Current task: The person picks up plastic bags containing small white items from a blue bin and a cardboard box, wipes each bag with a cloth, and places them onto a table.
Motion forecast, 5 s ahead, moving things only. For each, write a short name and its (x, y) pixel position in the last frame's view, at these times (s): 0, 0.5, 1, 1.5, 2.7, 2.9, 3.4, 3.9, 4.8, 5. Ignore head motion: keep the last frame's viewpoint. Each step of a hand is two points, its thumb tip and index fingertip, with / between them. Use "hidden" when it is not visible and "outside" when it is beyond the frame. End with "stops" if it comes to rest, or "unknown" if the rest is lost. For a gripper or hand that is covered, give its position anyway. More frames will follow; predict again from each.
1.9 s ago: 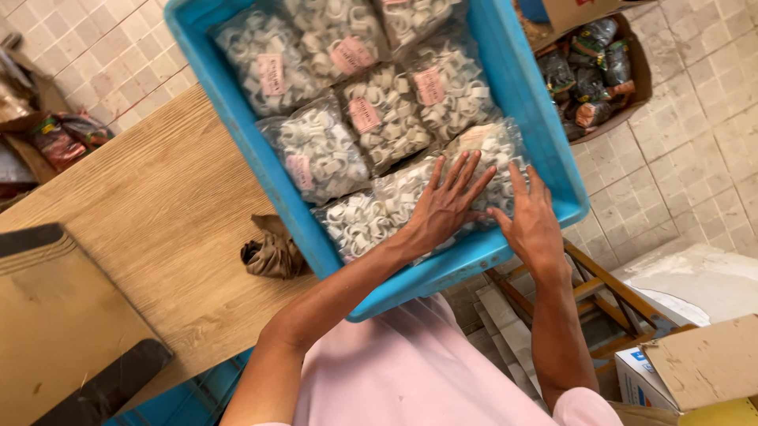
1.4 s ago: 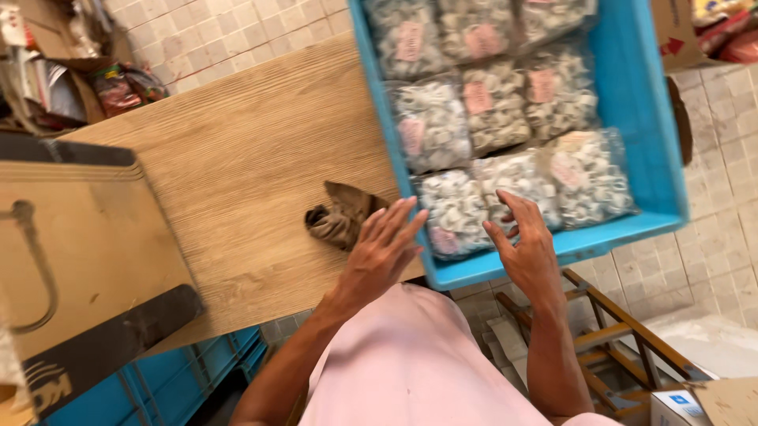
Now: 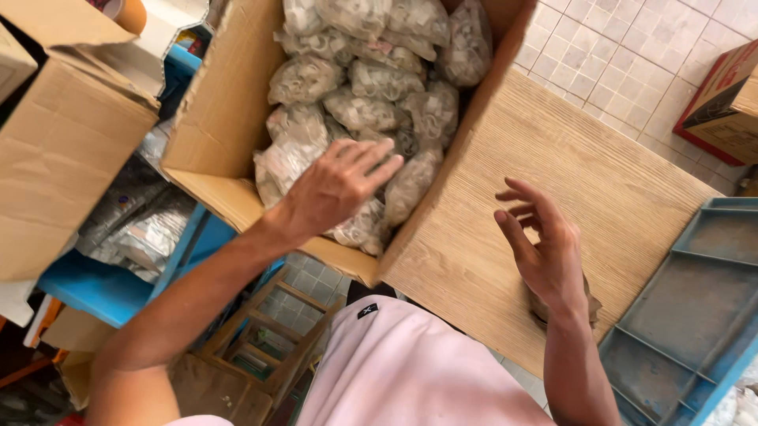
clear plastic bag of white clips with pink label: (354, 14) (354, 14) outside (355, 14) (404, 84) (480, 132) (541, 258) (510, 252) (510, 256) (507, 261)
left hand: (375, 174)/(398, 161) (344, 99)/(370, 75) outside (352, 43)/(370, 27) (407, 112)/(415, 119) (483, 187)/(488, 196) (535, 305)/(569, 313) (489, 288)/(525, 289) (511, 275)/(529, 259) (511, 273)/(530, 256)
right hand: (498, 216)/(508, 179) (394, 86)/(394, 49) outside/(383, 32) outside/(374, 34) (417, 91)/(414, 78) (505, 122)/(494, 112) (559, 284)/(569, 253) (523, 286)/(536, 272) (500, 293)/(517, 270) (531, 305)/(548, 289)

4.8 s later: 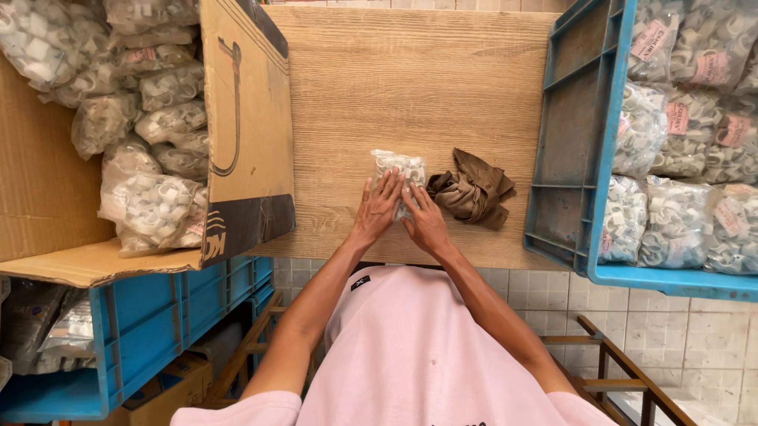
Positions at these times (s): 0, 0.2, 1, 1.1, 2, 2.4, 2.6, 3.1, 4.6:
brown cloth: (473, 191) (473, 191) (471, 191) (463, 179) (428, 182) (433, 178) (436, 198) (443, 176) (473, 185)
left hand: (400, 197)/(405, 174) (398, 196)/(403, 172) (402, 207)/(397, 180) (403, 206)/(394, 180) (403, 212)/(391, 184) (403, 211)/(392, 183) (403, 211)/(392, 183) (402, 210)/(392, 182) (394, 211)/(405, 179)
right hand: (401, 218)/(400, 190) (433, 214)/(435, 191) (461, 202)/(446, 178) (464, 191)/(457, 160) (405, 193)/(391, 180) (418, 181)/(408, 161) (421, 202)/(416, 191) (428, 160)/(418, 153) (452, 177)/(441, 163)

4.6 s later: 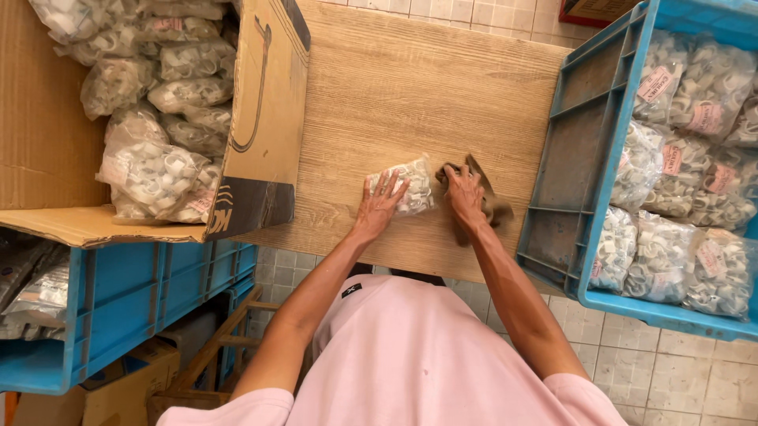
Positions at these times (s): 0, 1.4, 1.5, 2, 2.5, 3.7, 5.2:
brown cloth: (473, 196) (456, 184) (460, 189) (468, 184) (451, 190) (456, 192) (446, 180)
right hand: (455, 186)/(445, 171) (433, 179)/(431, 158) (434, 176)/(433, 168) (449, 174)/(440, 159) (430, 199)/(418, 182) (435, 198)/(423, 178) (418, 188)/(418, 167)

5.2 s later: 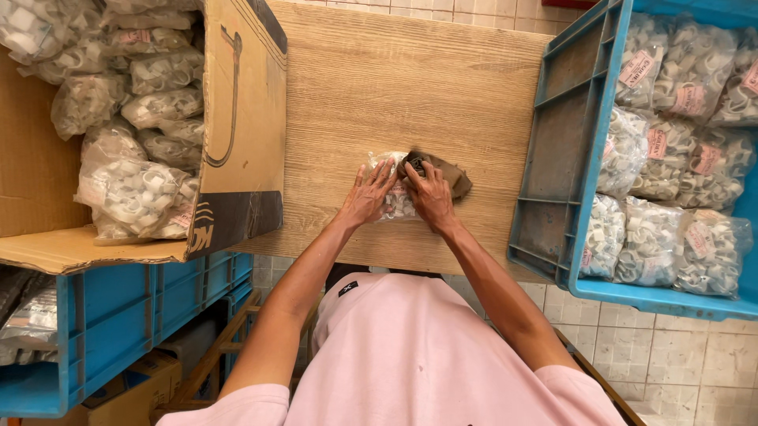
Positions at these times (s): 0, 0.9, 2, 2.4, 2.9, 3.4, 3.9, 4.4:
brown cloth: (435, 176) (453, 179) (460, 184) (459, 172) (441, 173) (452, 173) (440, 177) (414, 174)
left hand: (389, 211)/(400, 171) (390, 211)/(403, 172) (402, 209)/(394, 169) (396, 211)/(397, 172) (387, 213)/(404, 180) (380, 212)/(405, 184) (384, 209)/(369, 174) (383, 211)/(365, 171)
right hand: (407, 187)/(406, 165) (432, 172)/(424, 164) (443, 179)/(434, 165) (439, 169)/(428, 160) (420, 179)/(404, 168) (429, 168)/(422, 166) (422, 174)/(412, 150) (387, 177)/(377, 165)

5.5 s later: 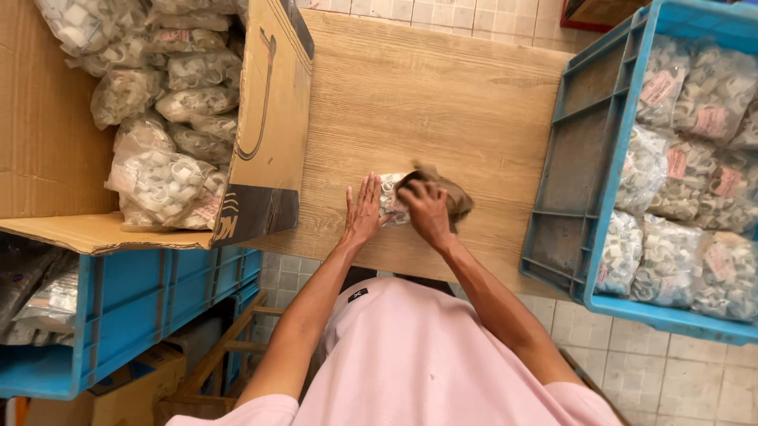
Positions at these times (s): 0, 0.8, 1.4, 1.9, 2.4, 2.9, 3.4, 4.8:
clear plastic bag of white clips with pink label: (394, 198) (406, 191) (419, 179) (415, 194) (417, 192) (417, 196) stops
brown cloth: (437, 195) (494, 205) (494, 205) (494, 205) (494, 205) (495, 201) (453, 195) (451, 182)
left hand: (394, 218)/(379, 177) (413, 224)/(406, 179) (412, 202)/(409, 181) (392, 187)/(398, 174) (411, 191)/(413, 170) (418, 216)/(414, 184) (412, 221)/(412, 191) (413, 221)/(415, 191)
right hand: (410, 200)/(399, 193) (436, 207)/(441, 178) (447, 168)/(434, 182) (421, 203)/(431, 186) (421, 208)/(429, 190) (468, 212)/(463, 189) (428, 211)/(427, 187) (433, 174)/(423, 164)

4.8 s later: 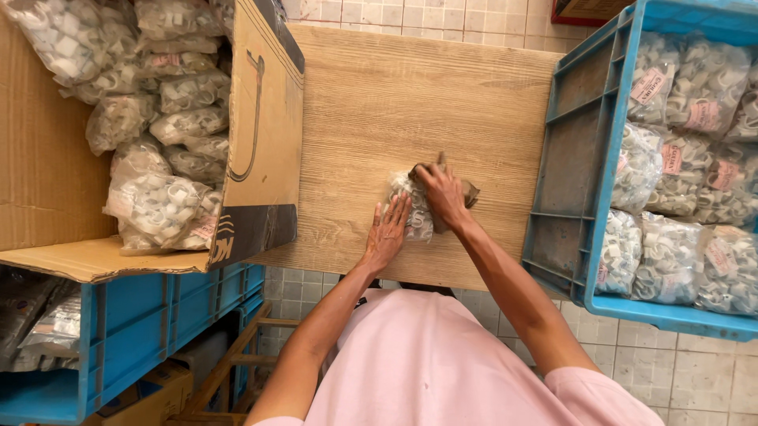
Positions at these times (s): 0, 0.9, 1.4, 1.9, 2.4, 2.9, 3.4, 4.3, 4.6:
brown cloth: (445, 191) (452, 192) (443, 209) (455, 210) (478, 204) (472, 208) (461, 209) (465, 208) (459, 202)
right hand: (428, 182)/(417, 172) (438, 187)/(437, 167) (431, 212)/(424, 194) (449, 207)/(431, 194) (457, 191)/(447, 175) (455, 193)/(448, 179) (447, 208)/(431, 187) (451, 201)/(440, 183) (443, 194)/(431, 176)

